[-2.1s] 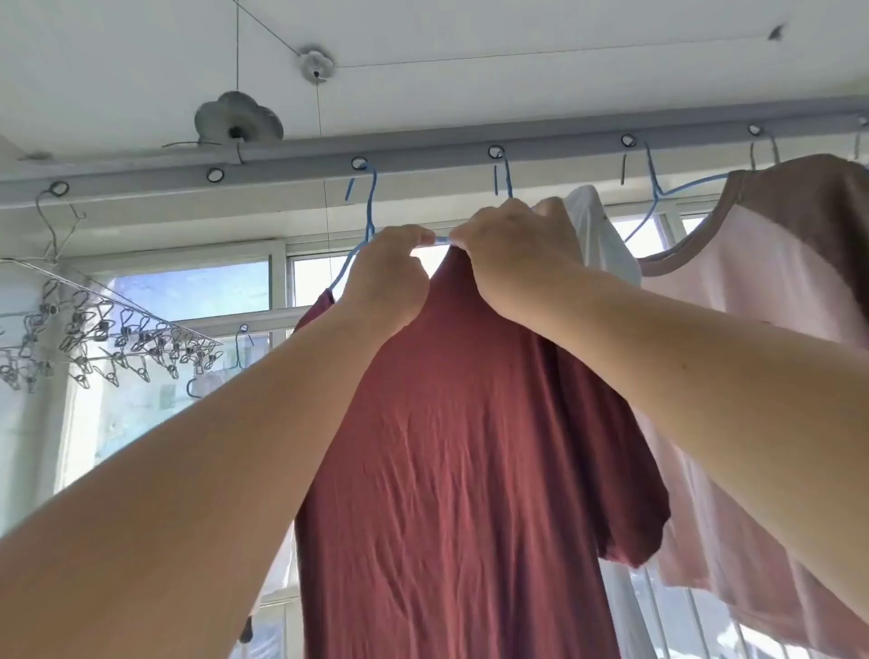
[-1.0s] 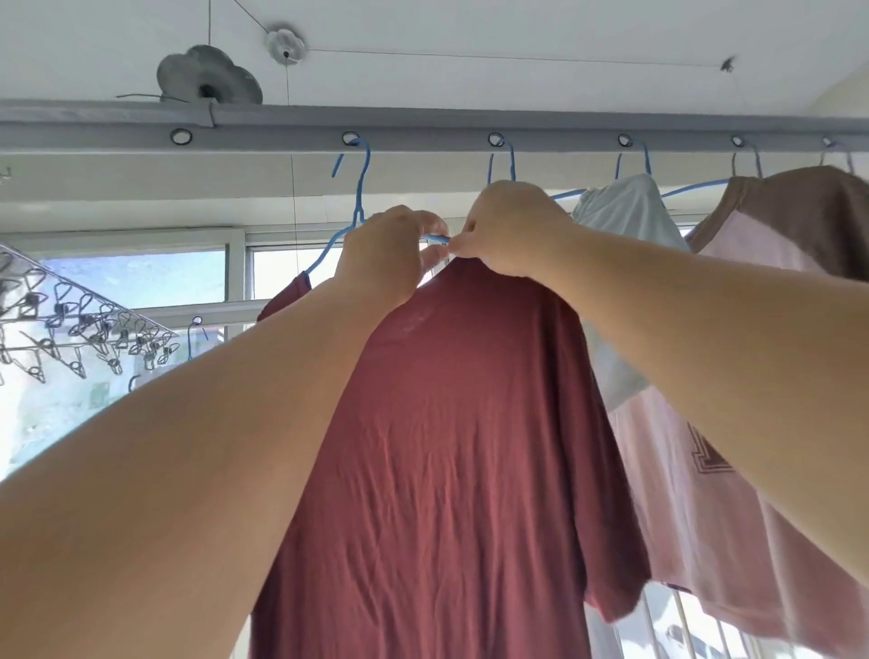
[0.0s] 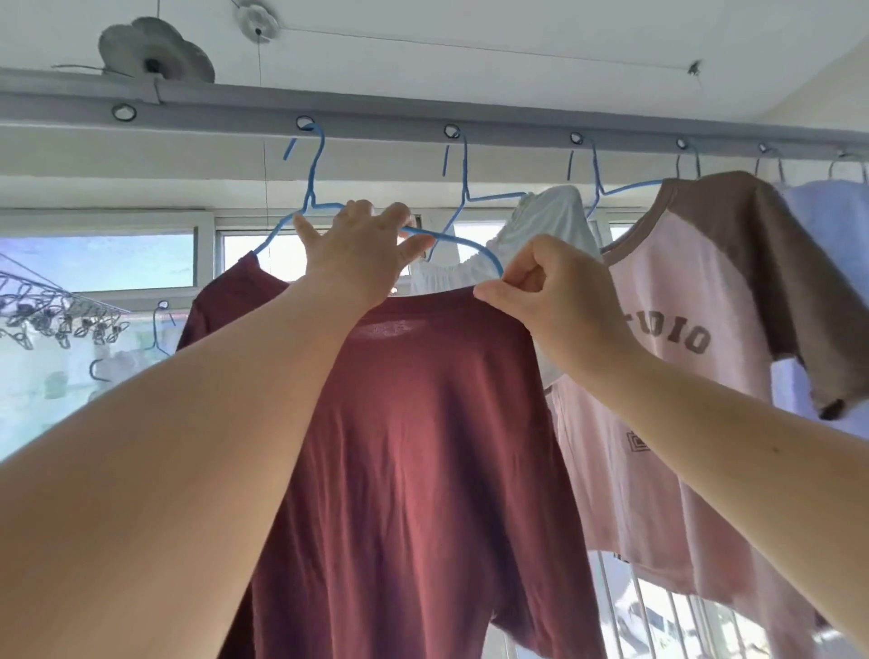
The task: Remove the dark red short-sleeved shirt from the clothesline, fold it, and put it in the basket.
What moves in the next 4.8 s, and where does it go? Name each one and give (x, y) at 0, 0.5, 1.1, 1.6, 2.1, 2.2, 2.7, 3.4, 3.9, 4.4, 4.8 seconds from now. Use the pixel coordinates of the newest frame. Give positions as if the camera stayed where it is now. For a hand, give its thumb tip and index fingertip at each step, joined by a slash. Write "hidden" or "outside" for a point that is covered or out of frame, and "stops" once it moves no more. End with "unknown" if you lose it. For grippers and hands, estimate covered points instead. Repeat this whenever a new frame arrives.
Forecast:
dark red short-sleeved shirt: (401, 469) (379, 527) outside outside outside outside outside outside outside outside outside
blue hanger with small hooks: (319, 231) (405, 192) (298, 293) (298, 293) hidden hidden hidden hidden hidden hidden hidden
left hand: (424, 232)/(402, 218) (370, 209)/(359, 152) (360, 473)/(362, 445) (415, 572)/(421, 567) (390, 630)/(390, 628) outside/(390, 652) outside outside outside outside outside
right hand: (474, 281)/(506, 286) (398, 325)/(421, 332) (357, 461)/(379, 455) (382, 552)/(393, 534) (383, 606)/(387, 604) (379, 602)/(380, 605) (381, 594)/(388, 601) (435, 609)/(439, 616) (482, 641)/(488, 649) outside outside

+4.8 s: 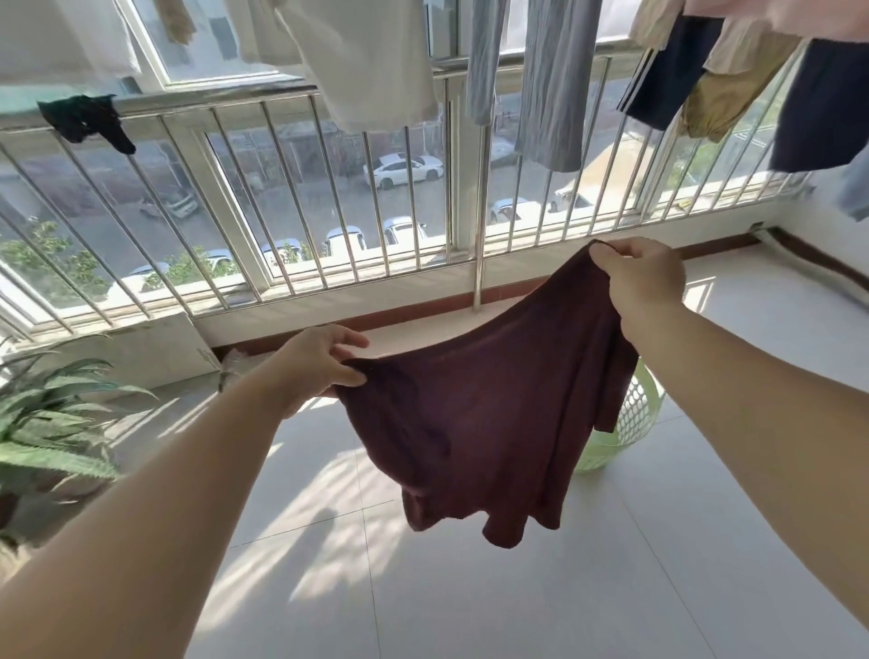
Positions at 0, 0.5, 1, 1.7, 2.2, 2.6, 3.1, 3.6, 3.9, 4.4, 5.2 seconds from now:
dark red short-sleeved shirt: (496, 401) (495, 394) (482, 410) (521, 388) (529, 410) (530, 415) (511, 406) (502, 397) (511, 371) (487, 376) (509, 382)
left hand: (361, 383)/(373, 351) (440, 343)/(442, 324) (458, 316)/(459, 297) (457, 295)/(442, 300) (492, 312)/(499, 301) (476, 322)/(494, 311) (492, 320)/(500, 311) (476, 301)/(488, 269) (489, 344)/(472, 313) (428, 295)/(441, 298) (475, 342)/(472, 333)
right hand: (597, 240)/(597, 245) (510, 283)/(508, 287) (471, 323)/(467, 326) (488, 292)/(489, 297) (532, 297)/(519, 293) (537, 276)/(546, 263) (494, 301)/(497, 283) (500, 271)/(497, 245) (504, 239)/(506, 210) (550, 271)/(529, 244) (568, 310)/(554, 297)

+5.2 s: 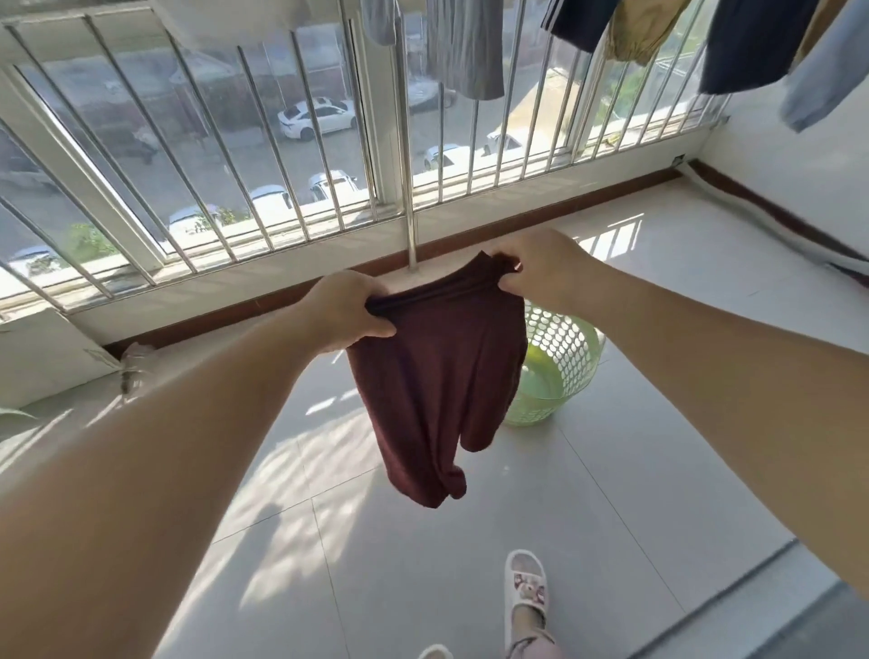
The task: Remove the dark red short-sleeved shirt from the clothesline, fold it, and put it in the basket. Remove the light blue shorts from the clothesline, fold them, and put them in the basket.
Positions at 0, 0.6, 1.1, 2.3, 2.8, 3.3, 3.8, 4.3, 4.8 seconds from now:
dark red short-sleeved shirt: (437, 370) (516, 279) (546, 241) (518, 361) (525, 338) (517, 361) (515, 368) (514, 376) (514, 376)
left hand: (390, 325)/(388, 314) (489, 256)/(483, 257) (522, 210)/(528, 209) (499, 368)/(506, 373) (507, 327)/(511, 327) (501, 371)/(505, 373) (497, 348)/(499, 344) (511, 340)/(515, 341) (549, 262)/(549, 266)
right hand: (499, 274)/(483, 258) (566, 219)/(558, 213) (601, 188)/(594, 179) (547, 371)/(537, 369) (546, 314)/(542, 310) (539, 367)/(538, 365) (536, 342)/(534, 335) (534, 336)/(530, 338) (552, 262)/(549, 269)

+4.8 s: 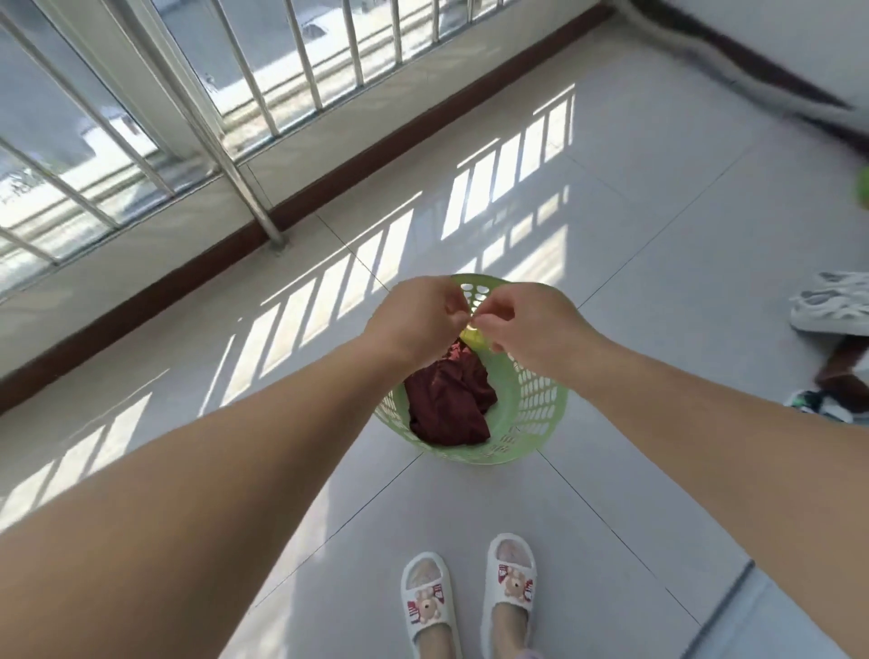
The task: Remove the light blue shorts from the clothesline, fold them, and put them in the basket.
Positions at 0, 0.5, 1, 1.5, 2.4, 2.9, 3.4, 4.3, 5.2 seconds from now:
right hand: (474, 312)/(472, 325) (441, 329)/(438, 350) unknown

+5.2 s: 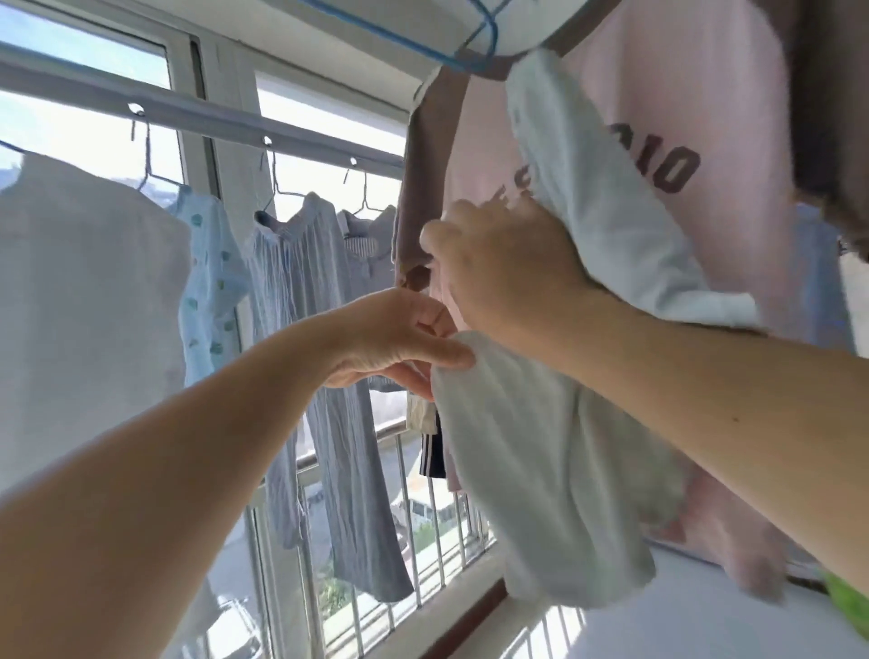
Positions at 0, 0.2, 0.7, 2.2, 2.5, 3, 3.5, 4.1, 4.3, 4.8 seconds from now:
light blue shorts: (577, 421) (602, 494) (435, 618) outside outside outside outside outside outside outside
left hand: (466, 367)/(460, 359) (472, 341)/(460, 334) (454, 475)/(458, 455) outside outside outside outside outside outside outside
right hand: (457, 269)/(441, 244) (465, 235)/(443, 205) (451, 449)/(432, 404) outside outside outside outside outside outside outside

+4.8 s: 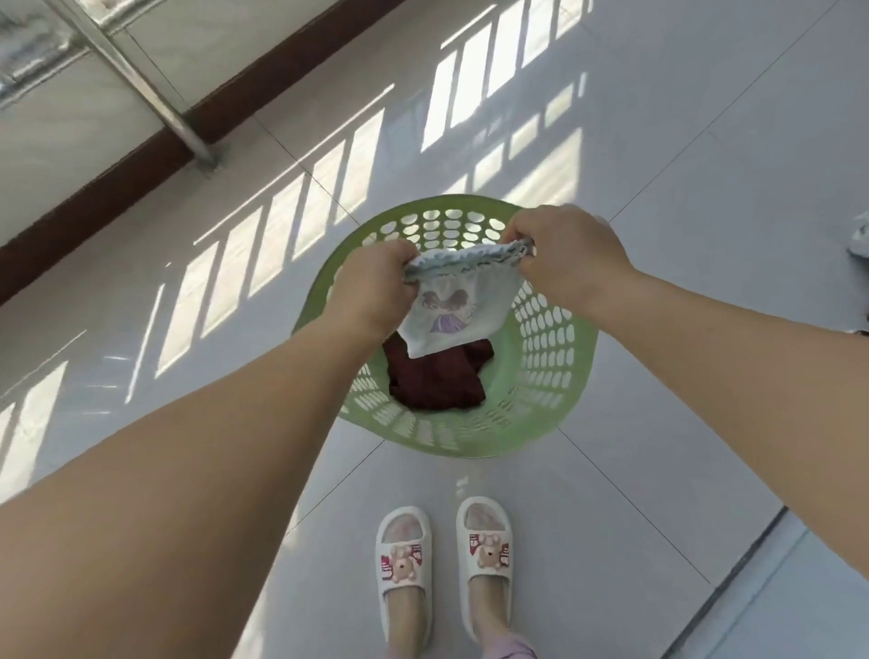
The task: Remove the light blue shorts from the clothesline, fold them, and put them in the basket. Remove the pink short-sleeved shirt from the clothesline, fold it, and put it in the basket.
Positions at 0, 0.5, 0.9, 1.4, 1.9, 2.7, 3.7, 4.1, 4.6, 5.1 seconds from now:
light blue shorts: (458, 296) (470, 329) (469, 360) (473, 373) (473, 373) (473, 373) hidden hidden hidden hidden
left hand: (410, 272)/(416, 264) (456, 350)/(462, 345) (451, 402)/(456, 399) (461, 343)/(479, 342) (411, 313)/(457, 323) unknown
right hand: (526, 248)/(500, 234) (509, 338)/(501, 341) (502, 390)/(495, 384) (490, 344)/(475, 338) (452, 319)/(443, 345) unknown

